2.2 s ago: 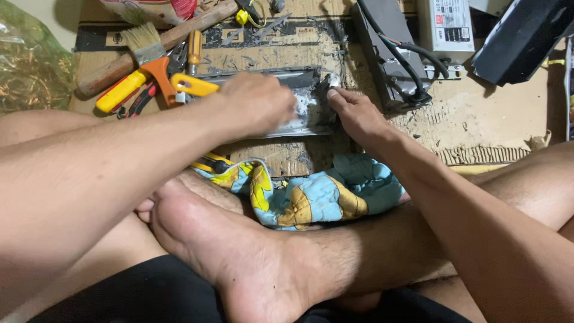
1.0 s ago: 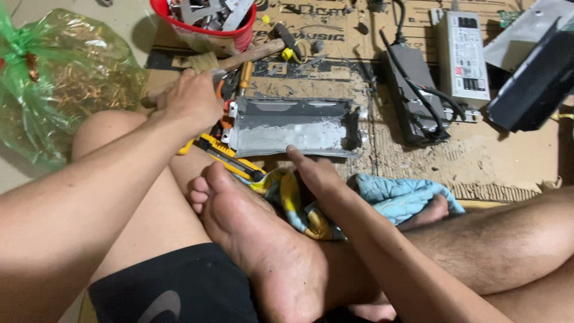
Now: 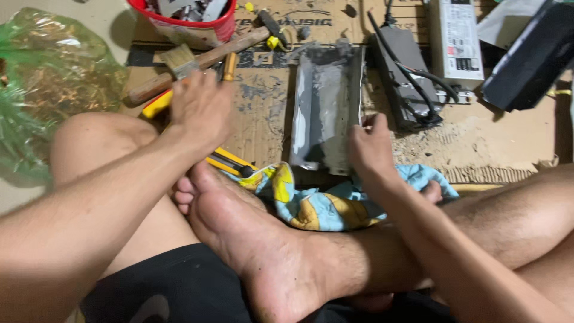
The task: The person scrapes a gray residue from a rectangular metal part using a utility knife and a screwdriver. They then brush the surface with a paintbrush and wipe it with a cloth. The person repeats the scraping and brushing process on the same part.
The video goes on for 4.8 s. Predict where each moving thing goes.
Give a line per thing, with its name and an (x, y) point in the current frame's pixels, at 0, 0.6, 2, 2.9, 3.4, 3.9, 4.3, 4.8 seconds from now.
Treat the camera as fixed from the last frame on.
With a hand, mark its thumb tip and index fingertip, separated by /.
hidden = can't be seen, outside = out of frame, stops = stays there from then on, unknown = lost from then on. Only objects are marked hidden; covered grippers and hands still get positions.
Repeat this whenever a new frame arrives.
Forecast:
gray rectangular metal casing: (328, 109) (342, 122) (336, 163) (341, 157) (339, 159) (342, 163) (341, 157) (341, 158)
orange-handled paintbrush: (187, 70) (169, 80) (318, 56) (339, 65) (348, 50) (354, 68) (347, 73) (357, 71)
left hand: (222, 113)/(225, 98) (205, 118)/(200, 122) (340, 58)/(333, 71) (344, 64)/(339, 78) (362, 44)/(349, 45) (355, 77)/(336, 88) (362, 45)/(349, 67) (368, 71)/(357, 77)
right hand: (351, 130)/(356, 127) (372, 134)/(378, 118) (375, 164)/(375, 150) (378, 162)/(377, 147) (376, 163)/(372, 149) (376, 162)/(378, 149) (378, 160)/(379, 148) (374, 162)/(365, 157)

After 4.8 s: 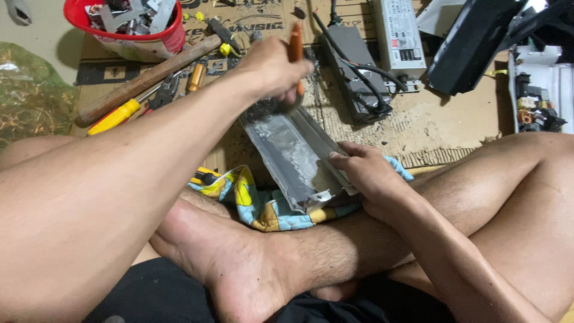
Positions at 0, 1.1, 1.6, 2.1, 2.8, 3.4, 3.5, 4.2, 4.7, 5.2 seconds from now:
gray rectangular metal casing: (296, 155) (292, 154) (298, 149) (293, 154) (292, 156) (293, 155) (297, 146) (351, 101) (354, 98) (345, 103)
orange-handled paintbrush: (297, 70) (265, 50) (254, 53) (278, 66) (256, 49) (269, 63) (265, 52) (262, 130) (266, 72) (259, 82)
left hand: (311, 69)/(302, 76) (276, 39)/(272, 57) (261, 37)/(263, 59) (283, 34)/(278, 61) (265, 40)/(271, 45) (283, 63)/(278, 75) (276, 44)/(275, 52) (271, 139)/(275, 140) (264, 86)/(275, 80) (264, 88)/(262, 83)
right hand: (327, 156)/(319, 152) (326, 153)/(335, 143) (331, 154)/(338, 141) (329, 155)/(336, 143) (327, 157)/(331, 144) (327, 154)/(334, 142) (334, 150)/(338, 138) (380, 119)/(397, 115) (384, 125)/(394, 117) (376, 127)/(388, 118)

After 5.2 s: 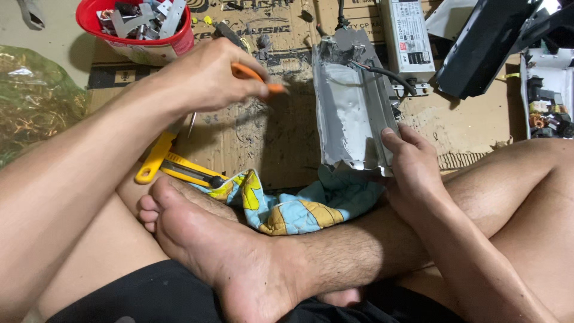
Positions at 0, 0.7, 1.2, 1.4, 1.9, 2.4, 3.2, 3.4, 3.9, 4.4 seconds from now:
gray rectangular metal casing: (352, 106) (356, 107) (353, 108) (352, 111) (347, 112) (348, 113) (314, 149) (316, 159) (310, 156) (312, 156)
orange-handled paintbrush: (267, 85) (271, 55) (252, 89) (244, 77) (229, 53) (225, 43) (246, 49) (304, 108) (271, 63) (281, 80)
left hand: (272, 92)/(270, 86) (271, 61)/(270, 53) (246, 90)/(257, 91) (248, 93)/(246, 80) (232, 57)/(232, 48) (234, 17)/(226, 30) (259, 18)/(248, 47) (324, 81)/(308, 100) (280, 44)/(274, 48) (278, 45)/(279, 59)
right hand: (384, 130)/(397, 122) (388, 131)/(383, 121) (385, 130)/(395, 121) (383, 131)/(393, 121) (380, 130)/(388, 121) (381, 129)/(382, 118) (349, 152)/(349, 140) (346, 155)/(345, 145) stops

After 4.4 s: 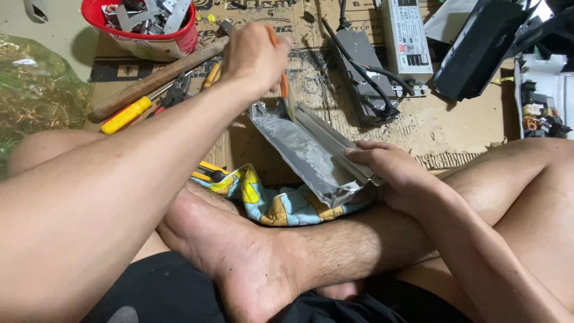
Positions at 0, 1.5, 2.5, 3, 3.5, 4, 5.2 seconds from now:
gray rectangular metal casing: (312, 153) (290, 93) (306, 101) (304, 104) (303, 104) (304, 102) (305, 98)
orange-handled paintbrush: (283, 79) (260, 57) stops
yellow-handled scraping knife: hidden hidden (213, 137) (218, 130) (234, 138) (233, 153) (243, 153)
left hand: (282, 43)/(282, 57) (210, 123)/(192, 117) (262, 138)/(266, 142) (266, 146)/(264, 148) (270, 146)/(274, 152) (275, 157)/(279, 161) (281, 156)/(281, 164)
right hand: (345, 152)/(344, 143) (307, 131)/(315, 130) (337, 135)/(339, 130) (339, 135)/(336, 131) (341, 131)/(337, 129) (335, 135)/(333, 134) (340, 137)/(337, 135)

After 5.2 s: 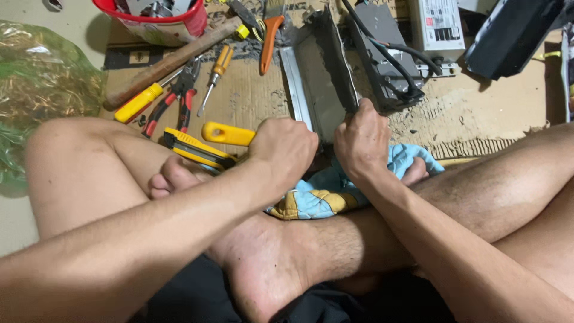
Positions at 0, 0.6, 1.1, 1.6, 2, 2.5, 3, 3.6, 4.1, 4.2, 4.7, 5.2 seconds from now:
gray rectangular metal casing: (318, 79) (322, 80) (310, 87) (303, 87) (299, 88) (299, 88) (303, 83) (291, 82) (301, 83) (301, 84) (294, 85) (294, 88)
yellow-handled scraping knife: (251, 138) (230, 127) (210, 127) (214, 101) (224, 96) (235, 123) (218, 122) (216, 150) (218, 156) (215, 150) (221, 134) (219, 150)
left hand: (292, 141)/(293, 149) (274, 137)/(275, 144) (264, 123)/(268, 125) (260, 119)/(257, 127) (270, 122)/(264, 126) (282, 144)/(278, 153) (269, 139)/(265, 145) (268, 150)/(270, 156) (269, 153)/(271, 161) (272, 157)/(271, 162) (273, 137)/(275, 143) (275, 146)/(276, 152)
right hand: (356, 121)/(354, 118) (355, 121)/(351, 119) (341, 122)/(347, 117) (339, 125)/(350, 107) (336, 124)/(335, 113) (335, 125)/(337, 117) (336, 121)/(340, 111) (331, 119)/(330, 114) (338, 122)/(338, 114) (340, 121)/(339, 112) (334, 116)/(336, 112) (336, 114)/(336, 111)

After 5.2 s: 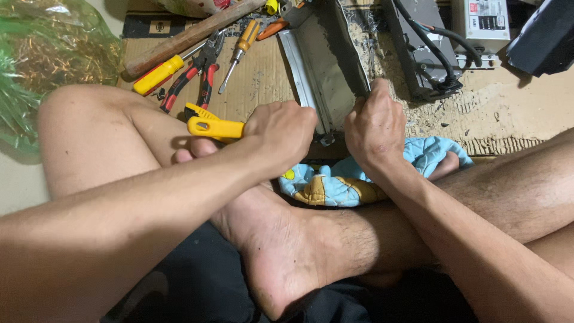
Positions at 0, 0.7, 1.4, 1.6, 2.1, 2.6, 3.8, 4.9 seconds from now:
gray rectangular metal casing: (324, 70) (332, 65) (331, 63) (337, 65) (340, 63) (333, 60) (344, 55) (343, 58)
yellow-handled scraping knife: (241, 131) (261, 109) (260, 132) (235, 116) (252, 107) (242, 89) (248, 98) (239, 91)
left hand: (299, 130)/(299, 137) (310, 126)/(309, 132) (310, 136)/(314, 145) (290, 129)/(290, 136) (299, 124)/(295, 133) (292, 106)/(288, 113) (301, 108)/(310, 111) (295, 93)/(301, 99)
right hand: (366, 101)/(366, 98) (371, 102)/(369, 97) (368, 102)/(369, 98) (372, 106)/(373, 103) (373, 102)/(374, 97) (341, 104)/(366, 80) (360, 104)/(382, 73) (359, 105)/(379, 73)

